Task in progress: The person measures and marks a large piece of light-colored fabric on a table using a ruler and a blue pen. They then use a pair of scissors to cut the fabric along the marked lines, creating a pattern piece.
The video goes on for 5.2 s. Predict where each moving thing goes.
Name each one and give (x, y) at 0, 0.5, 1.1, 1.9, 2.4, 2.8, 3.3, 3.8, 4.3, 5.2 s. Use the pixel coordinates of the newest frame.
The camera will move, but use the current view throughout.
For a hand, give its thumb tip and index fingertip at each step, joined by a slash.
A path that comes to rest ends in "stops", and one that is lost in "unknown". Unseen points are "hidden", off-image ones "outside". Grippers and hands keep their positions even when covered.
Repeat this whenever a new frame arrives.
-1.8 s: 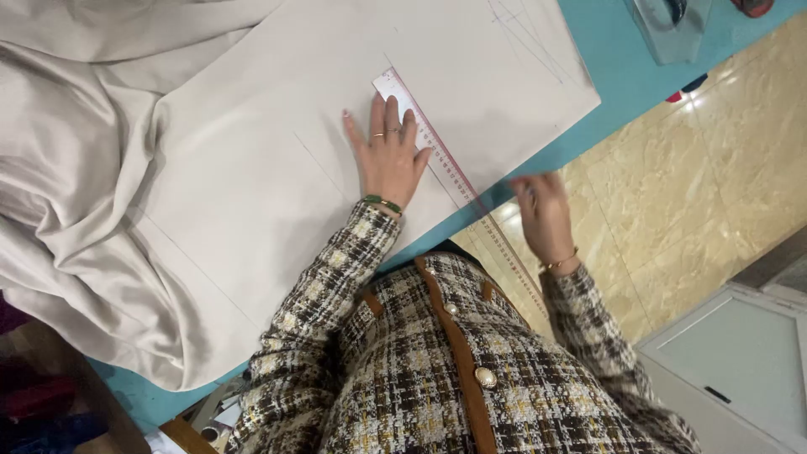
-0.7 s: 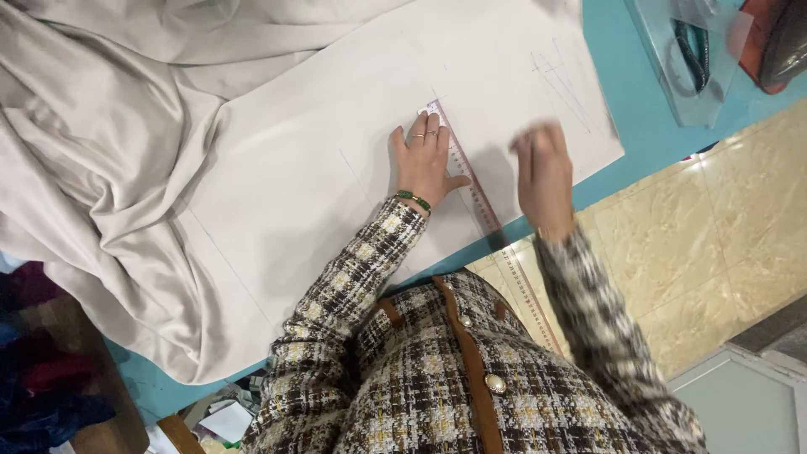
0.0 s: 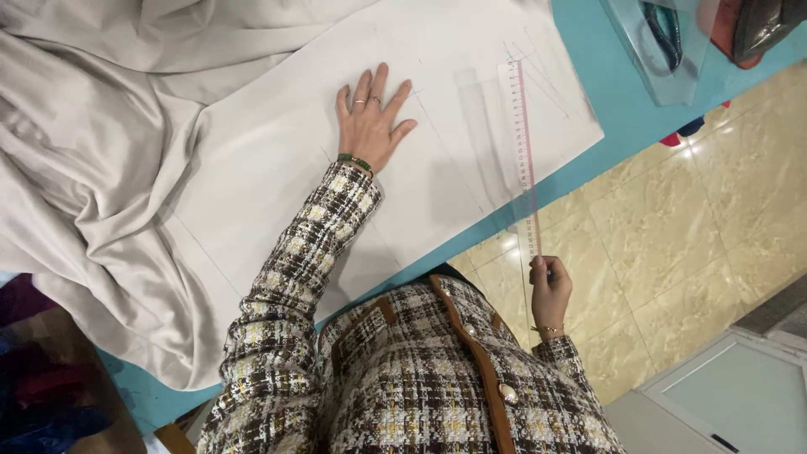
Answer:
long clear ruler with red markings: (528, 221) (501, 189) (302, 405) (417, 299) (412, 299) (408, 294) (408, 299) (408, 299) (321, 349) (300, 374)
blue pen: hidden hidden (474, 176) (442, 173) (430, 155) (380, 167) (344, 147) (348, 145) (351, 169) (263, 245)
left hand: (414, 119)/(407, 82) (410, 124)/(404, 99) outside (414, 295)/(398, 286) (408, 291)/(390, 280) (407, 286)/(389, 277) (406, 289)/(390, 278) (406, 288)/(388, 277) (321, 346)/(304, 337) (287, 361)/(276, 355)
right hand: (538, 258)/(532, 268) (520, 235)/(511, 233) (455, 185)/(439, 188) (425, 185)/(413, 197) (415, 165)/(404, 174) (380, 147)/(375, 164) (344, 136)/(341, 147) (336, 142)/(344, 152) (347, 158)/(350, 169) (256, 240)/(264, 241)

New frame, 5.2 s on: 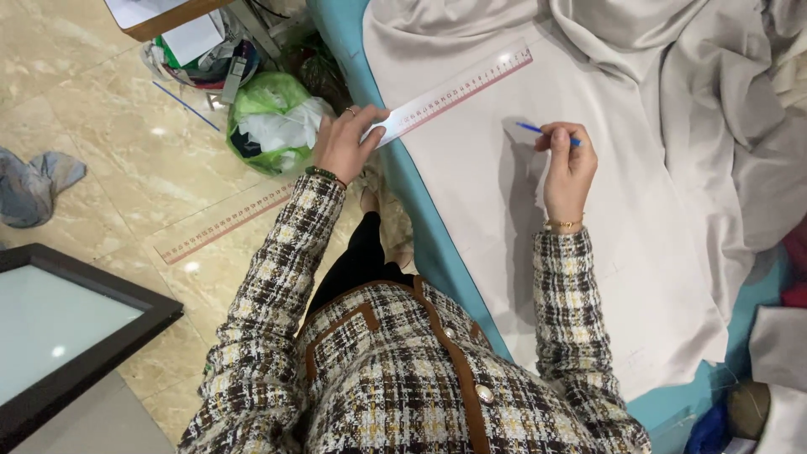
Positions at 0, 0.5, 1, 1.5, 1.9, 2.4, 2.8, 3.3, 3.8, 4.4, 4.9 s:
long clear ruler with red markings: (359, 141) (357, 146) (366, 135) (373, 96) (478, 93) (544, 165) (555, 167) (557, 165) (549, 164) (566, 155) (535, 93)
blue pen: (547, 132) (558, 61) (570, 72) (562, 258) (528, 255) (645, 294) (660, 292) (656, 269) (655, 280) (611, 166) (637, 232)
left hand: (378, 129)/(386, 118) (380, 131)/(384, 120) (380, 130)/(387, 115) outside (499, 91)/(514, 98) (476, 74)/(469, 74) (476, 80)/(473, 74) (493, 77)/(491, 63) (487, 74)/(481, 60) (520, 58)/(527, 47) outside
right hand: (562, 129)/(546, 133) (568, 62)/(554, 50) (580, 67)/(559, 67) (543, 251)/(550, 231) (521, 229)/(530, 232) (640, 284)/(661, 276) (700, 307)/(675, 289) (671, 264)/(652, 266) (670, 275)/(654, 276) (606, 151)/(597, 165) (651, 228)/(634, 229)

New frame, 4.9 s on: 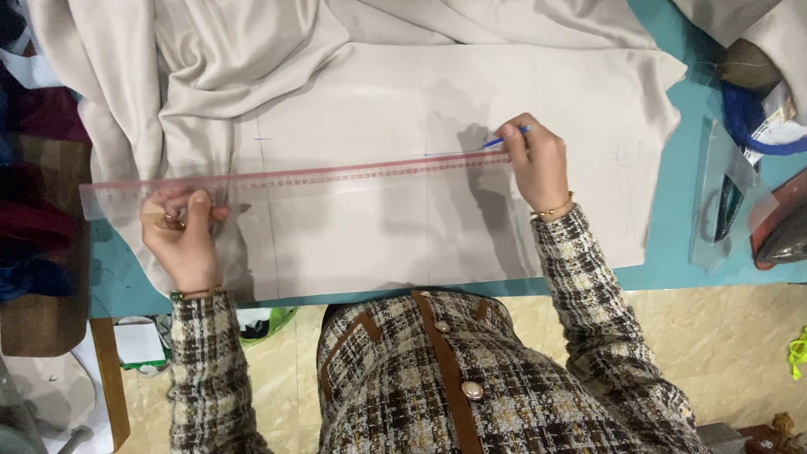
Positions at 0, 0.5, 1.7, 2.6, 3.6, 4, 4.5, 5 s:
long clear ruler with red markings: (318, 179) (325, 169) (322, 166) (323, 162) (520, 276) (586, 299) (546, 316) (519, 328)
blue pen: (504, 137) (456, 138) (363, 123) (238, 108) hidden hidden hidden hidden
left hand: (198, 192)/(180, 198) (199, 170)/(184, 176) (188, 154)/(174, 153) (183, 144)/(168, 148) (458, 220)/(454, 210) (567, 239)/(577, 212) (525, 243)/(521, 193) (516, 245)/(521, 200)
right hand: (508, 125)/(500, 134) (449, 126)/(448, 139) (354, 115)/(355, 123) (227, 110)/(224, 117) (514, 286)/(520, 266) (584, 299)/(587, 297) (536, 312)/(540, 308) (510, 312)/(501, 314)

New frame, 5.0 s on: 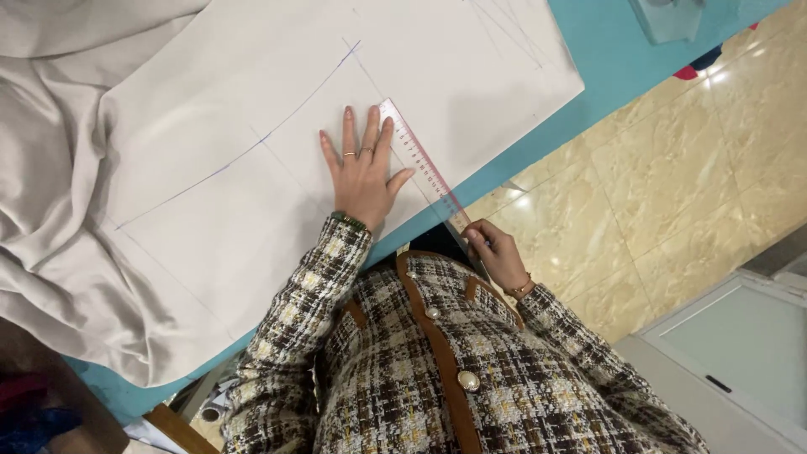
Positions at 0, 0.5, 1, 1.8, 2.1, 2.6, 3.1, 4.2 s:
long clear ruler with red markings: (477, 246) (472, 244) (474, 241) (466, 239) (465, 239) (473, 233) (431, 169) (388, 114)
blue pen: hidden hidden hidden (388, 85) (390, 83) (478, 121) (549, 151) outside
left hand: (417, 168)/(391, 120) (413, 164)/(391, 116) (412, 164)/(389, 115) (416, 158)/(388, 112) (415, 159)/(388, 114) (413, 158)/(389, 114) (455, 188)/(453, 150) (388, 173)/(358, 145)
right hand: (469, 232)/(463, 237) (463, 224)/(457, 228) (462, 223)/(461, 217) (386, 57)/(387, 81) (385, 58)/(388, 79) (453, 240)/(469, 207) (473, 181)/(477, 152) (502, 27)/outside

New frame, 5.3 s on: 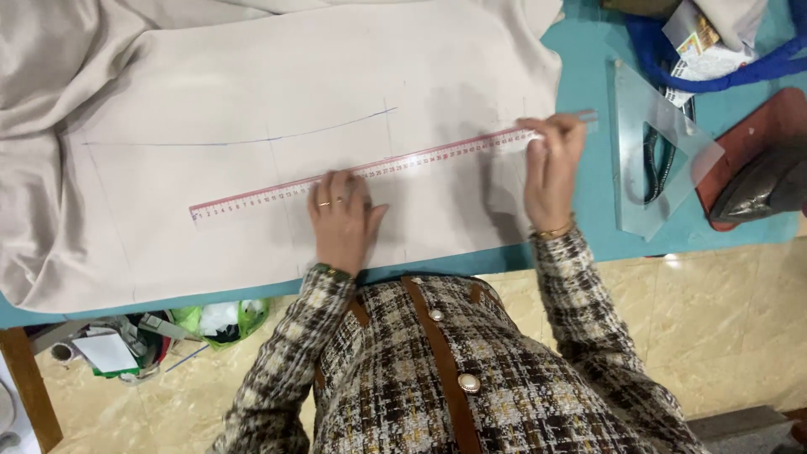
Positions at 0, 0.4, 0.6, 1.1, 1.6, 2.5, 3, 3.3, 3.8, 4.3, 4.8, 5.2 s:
long clear ruler with red markings: (395, 168) (395, 168) (395, 167) (397, 166) (403, 165) (531, 208) (644, 162) (634, 134) stops
blue pen: (490, 155) (446, 155) (420, 152) (498, 132) (542, 176) (618, 250) (689, 220) (626, 114) outside outside outside outside
left hand: (390, 204)/(363, 179) (434, 204)/(425, 167) (434, 203)/(424, 167) (437, 201)/(424, 166) (412, 177)/(403, 152) (455, 223)/(456, 175) (445, 236)/(443, 188) (457, 235)/(452, 188) (475, 234)/(467, 186) (477, 230)/(472, 178) (466, 232)/(467, 180) (490, 238)/(473, 180)
right hand: (540, 135)/(522, 126) (467, 130)/(439, 134) (433, 133)/(421, 145) (516, 111)/(508, 124) (641, 144)/(620, 156) (543, 223)/(554, 226) (649, 169)/(663, 172) (590, 82)/(607, 68) outside outside outside outside

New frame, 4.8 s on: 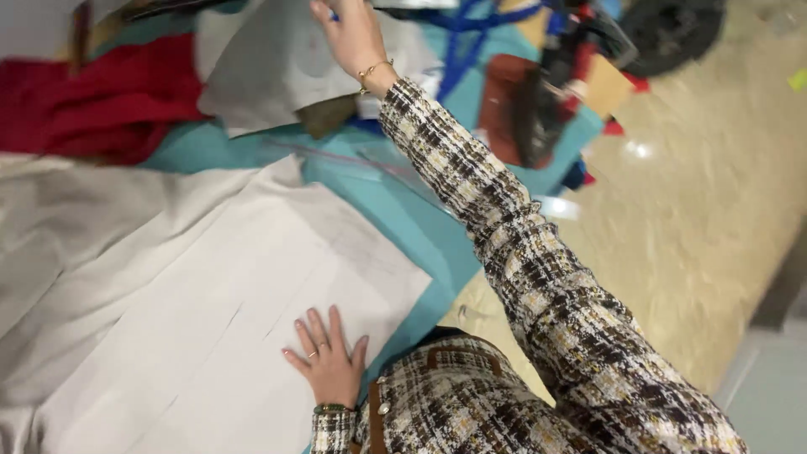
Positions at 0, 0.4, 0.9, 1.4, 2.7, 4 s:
blue pen: (334, 15) (344, 91) (356, 179) (367, 260) (337, 173) (341, 309)
pale gray French curve template: (296, 50) (440, 215) (345, 308) (269, 336) (278, 267) (299, 243)
left hand: (368, 338)/(331, 307) (352, 350)/(292, 332) (340, 326)/(332, 307) (287, 337)/(300, 326) (314, 312)/(271, 305) (297, 280)/(280, 270)
right hand: (316, 6)/(319, 4) (488, 142)/(483, 132) (375, 264)/(361, 229) (350, 277)/(346, 266) (327, 190)/(323, 177) (351, 282)/(339, 296)

